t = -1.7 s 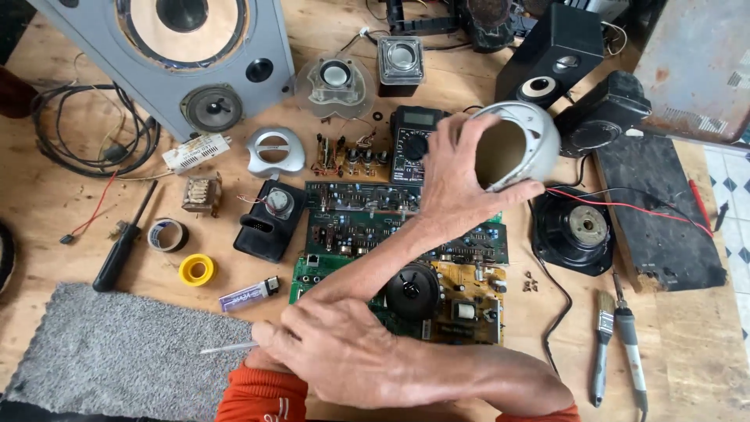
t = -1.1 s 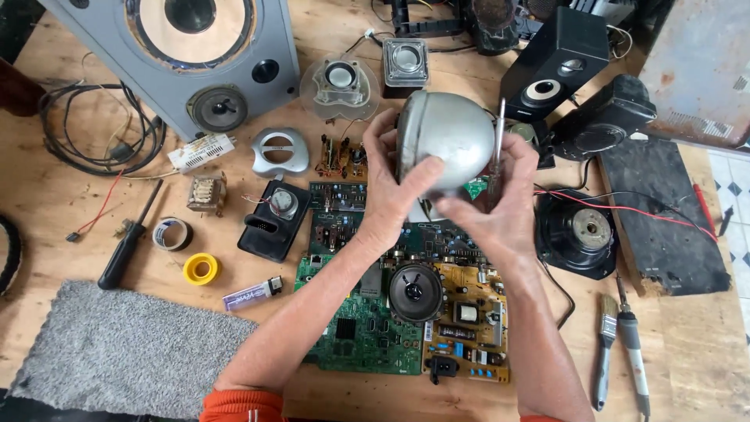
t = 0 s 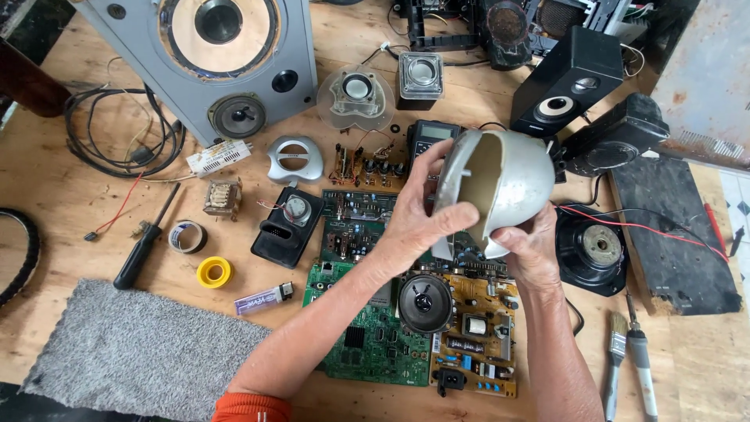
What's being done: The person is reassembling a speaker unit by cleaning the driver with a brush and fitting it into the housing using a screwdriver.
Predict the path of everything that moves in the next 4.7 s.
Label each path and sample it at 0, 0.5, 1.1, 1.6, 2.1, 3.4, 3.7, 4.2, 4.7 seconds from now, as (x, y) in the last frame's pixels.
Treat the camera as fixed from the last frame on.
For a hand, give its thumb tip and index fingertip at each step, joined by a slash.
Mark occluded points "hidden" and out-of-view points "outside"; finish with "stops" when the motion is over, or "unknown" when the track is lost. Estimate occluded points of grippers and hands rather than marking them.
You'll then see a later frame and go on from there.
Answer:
silver dome speaker housing shell with beige interior: (510, 185) (555, 179) (568, 200) (561, 201) (540, 202) (447, 202) (447, 193) (454, 190) (461, 191)
silver oval speaker front frame: (455, 190) (425, 173) (406, 172) (424, 188) (422, 199) hidden hidden hidden hidden
clear-handled screwdriver: hidden hidden hidden hidden hidden (523, 224) (510, 209) (507, 206) (502, 214)
left hand: (483, 223)/(451, 139) (403, 165)/(444, 143) (393, 153)/(399, 132) (404, 166)/(411, 153) (409, 171)/(404, 148) (415, 175)/(424, 168) (394, 177)/(418, 137) (421, 185)/(429, 134) (450, 212)/(429, 137)
right hand: (486, 230)/(506, 187) (599, 199)/(558, 177) (608, 220)/(573, 203) (601, 222)/(569, 202) (583, 217)/(547, 202) (508, 226)/(499, 207) (481, 213)/(483, 203) (484, 217)/(487, 198) (485, 220)/(487, 202)

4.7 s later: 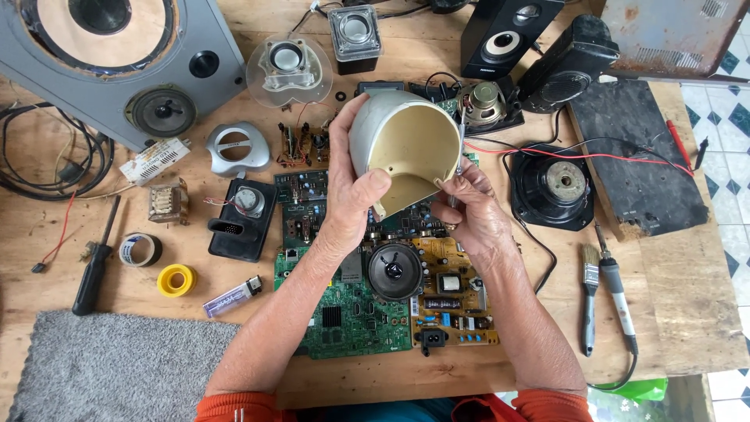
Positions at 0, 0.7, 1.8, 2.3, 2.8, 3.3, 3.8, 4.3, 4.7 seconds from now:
silver dome speaker housing shell with beige interior: (405, 150) (356, 139) (407, 149) (367, 132) (344, 123) (352, 131) (379, 147) (376, 149) (371, 146)
clear-handled screwdriver: (457, 166) (518, 161) (416, 220) (484, 183) (434, 200) (427, 214) (444, 216) (449, 225) (458, 230)
left hand: (385, 176)/(357, 98) (308, 169)/(298, 84) (389, 167)/(379, 108) (313, 142)/(348, 112) (277, 119)/(338, 102) (286, 128)/(330, 102) (336, 163)/(356, 79) (327, 142)/(358, 126) (320, 139)/(355, 105)
right hand: (440, 176)/(441, 157) (504, 178)/(496, 128) (400, 218)/(414, 199) (486, 194)/(486, 176) (448, 210)/(438, 188) (439, 223)/(424, 204) (449, 221)/(446, 216) (452, 230)/(452, 219) (469, 235)/(467, 227)

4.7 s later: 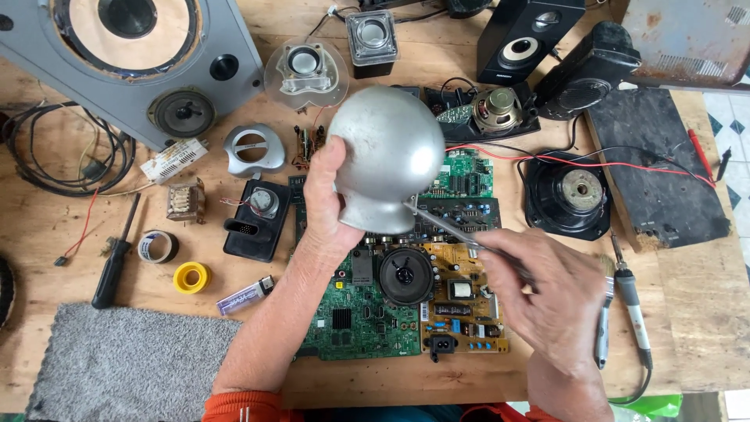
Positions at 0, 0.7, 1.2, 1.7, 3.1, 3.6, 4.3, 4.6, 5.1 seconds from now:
silver dome speaker housing shell with beige interior: (384, 155) (406, 161) (398, 160) (413, 147) (401, 140) stops
clear-handled screwdriver: (471, 241) (485, 180) (455, 171) (475, 156) (520, 172) (462, 227) (452, 229) (453, 238) (465, 248)
left hand: (335, 148)/(370, 113) (390, 153)/(365, 121) (406, 159)/(363, 132) (366, 143)/(367, 124) (362, 180)/(352, 85) (363, 194)/(349, 84) (351, 179)/(347, 90) (340, 169)/(356, 105) (335, 167)/(383, 123)
right hand: (482, 248)/(480, 239) (473, 195)/(475, 186) (412, 215)/(443, 176) (446, 187)/(459, 175) (528, 188)/(493, 166) (457, 237)/(466, 217) (456, 240)/(456, 231) (449, 246)/(466, 244) (460, 253)/(478, 270)

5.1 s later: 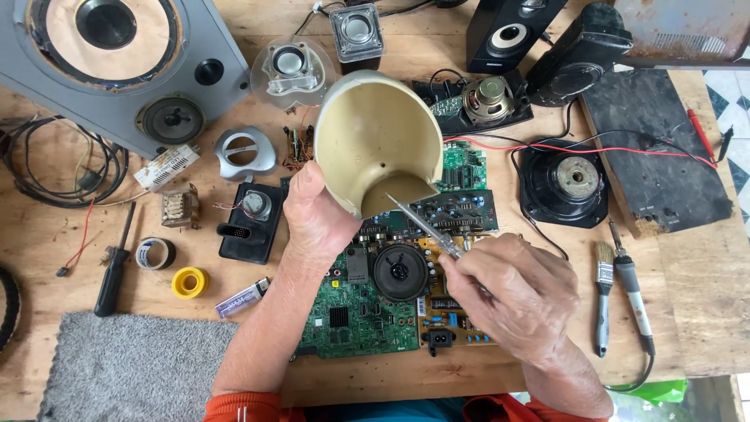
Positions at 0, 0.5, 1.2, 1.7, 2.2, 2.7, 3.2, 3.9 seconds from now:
silver dome speaker housing shell with beige interior: (379, 141) (361, 136) (358, 133) (356, 132) (381, 143) (333, 125) (254, 140) (290, 200)
clear-handled screwdriver: (448, 245) (455, 250) (461, 245) (468, 242) (472, 240) (528, 247) (551, 228) (543, 223)
left hand: (314, 168)/(364, 121) (294, 147)/(345, 109) (316, 166)/(320, 100) (397, 178)/(300, 95) (419, 191)/(339, 123) (358, 174)/(276, 114) (206, 151)/(230, 110) (247, 182)/(241, 191)
right hand: (444, 250)/(461, 267) (455, 256)/(468, 233) (459, 251)/(479, 232) (465, 246)/(481, 228) (472, 248)/(485, 227) (521, 260)/(546, 238) (545, 236)/(571, 218) (538, 234)/(563, 215)

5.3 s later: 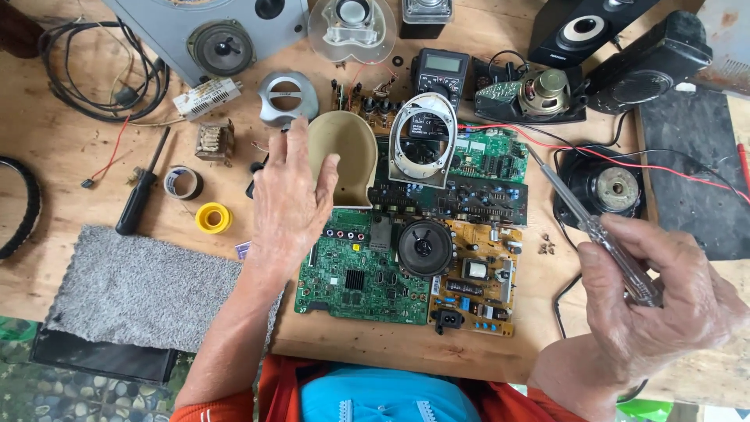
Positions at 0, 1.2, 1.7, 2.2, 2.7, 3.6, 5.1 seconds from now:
clear-handled screwdriver: (594, 229) (594, 238) (592, 235) (563, 233) (547, 235) (516, 241) (498, 254)
small round black speaker driver: (424, 246) (429, 241) (428, 236) (419, 223) (422, 222) (440, 204) (425, 220)
left hand: (332, 154)/(301, 119) (437, 278)/(429, 212) (412, 252)/(426, 207) (392, 219)/(417, 206) (389, 208)/(429, 200) (425, 210)/(429, 185) (433, 247)/(413, 192)
right hand: (588, 234)/(619, 221) (587, 247)/(622, 229) (582, 239)/(617, 225) (556, 245)/(583, 224) (543, 248)/(561, 227) (514, 253)/(520, 233) (519, 264)/(502, 254)

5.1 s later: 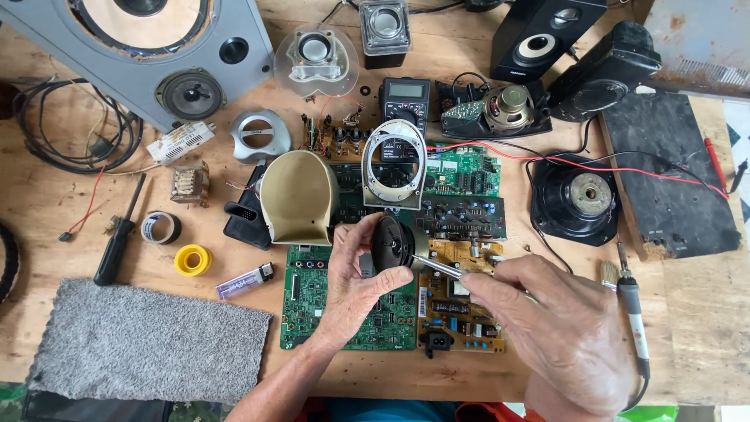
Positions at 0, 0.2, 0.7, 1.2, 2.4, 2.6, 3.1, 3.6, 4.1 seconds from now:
clear-handled screwdriver: (466, 279) (474, 283) (509, 294) (495, 292) (504, 275) (552, 254) (718, 283) (709, 257) (667, 221)
small round black speaker driver: (398, 247) (401, 251) (406, 257) (412, 262) (394, 269) (385, 262) (478, 238) (503, 192) (494, 158)
left hand: (406, 275)/(385, 219) (417, 279)/(388, 219) (434, 292)/(389, 221) (443, 285)/(401, 229) (430, 280)/(383, 233) (421, 279)/(366, 224) (496, 264)/(484, 203) (526, 231)/(509, 156) (478, 178)/(475, 132)
right hand: (488, 287)/(469, 279) (501, 286)/(472, 282) (523, 307)/(517, 294) (497, 304)/(496, 290) (511, 296)/(505, 265) (569, 272)/(574, 244) outside/(748, 285) (739, 265)/(743, 248) (687, 225)/(679, 205)

